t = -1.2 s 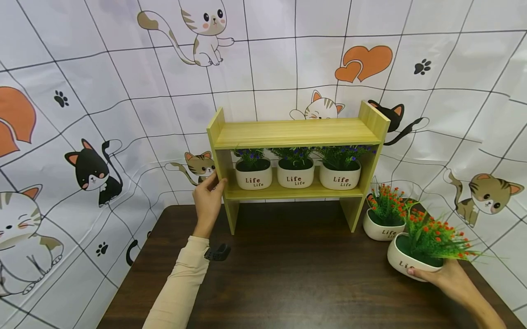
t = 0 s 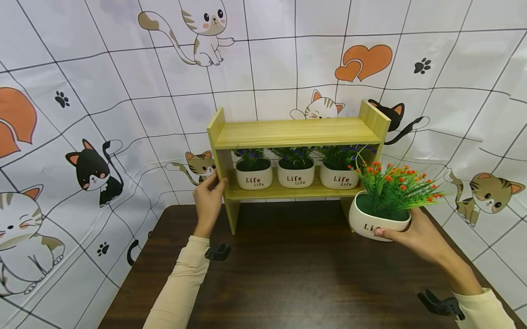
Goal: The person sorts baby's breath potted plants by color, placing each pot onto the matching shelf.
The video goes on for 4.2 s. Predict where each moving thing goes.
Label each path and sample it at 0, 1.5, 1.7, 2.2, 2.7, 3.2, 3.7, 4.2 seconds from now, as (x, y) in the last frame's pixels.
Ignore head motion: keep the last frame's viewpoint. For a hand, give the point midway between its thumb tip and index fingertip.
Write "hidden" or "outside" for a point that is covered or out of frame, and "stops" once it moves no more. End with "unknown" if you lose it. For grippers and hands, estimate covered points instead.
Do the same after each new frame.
white pot of orange baby's breath: (385, 206) (301, 133) (292, 122) (277, 108) stops
right hand: (376, 211) (301, 143) (292, 133) (281, 114) (276, 114) (277, 113) (287, 110) (309, 115)

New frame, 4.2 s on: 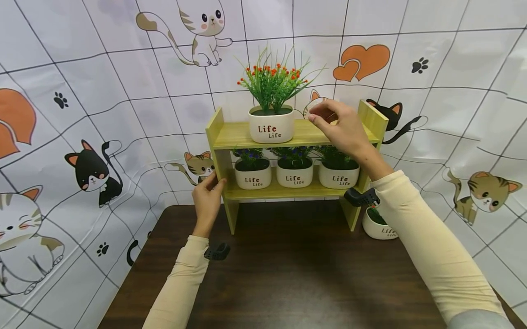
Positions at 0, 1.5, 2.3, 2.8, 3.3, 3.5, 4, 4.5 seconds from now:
white pot of orange baby's breath: (380, 222) (380, 222) (380, 222) (380, 222) (391, 216) (392, 217) (391, 219) (388, 219)
right hand: (307, 115) (401, 158) (417, 204) (393, 217) (383, 217) (383, 222) (382, 217) (386, 219)

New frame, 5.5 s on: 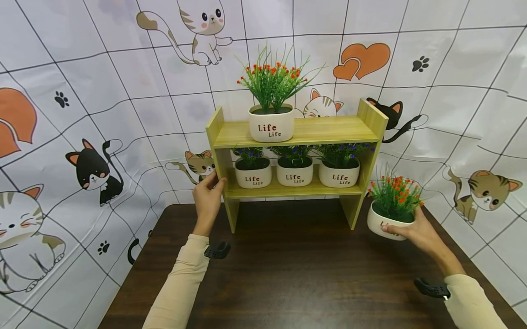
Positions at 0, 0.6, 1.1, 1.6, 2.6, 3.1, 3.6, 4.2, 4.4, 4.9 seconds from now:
white pot of orange baby's breath: (393, 211) (396, 202) (394, 194) (388, 176) (357, 127) (342, 109) (333, 98) (325, 101) stops
right hand: (390, 211) (386, 204) (383, 198) (377, 187) (349, 140) (340, 121) (332, 105) stops

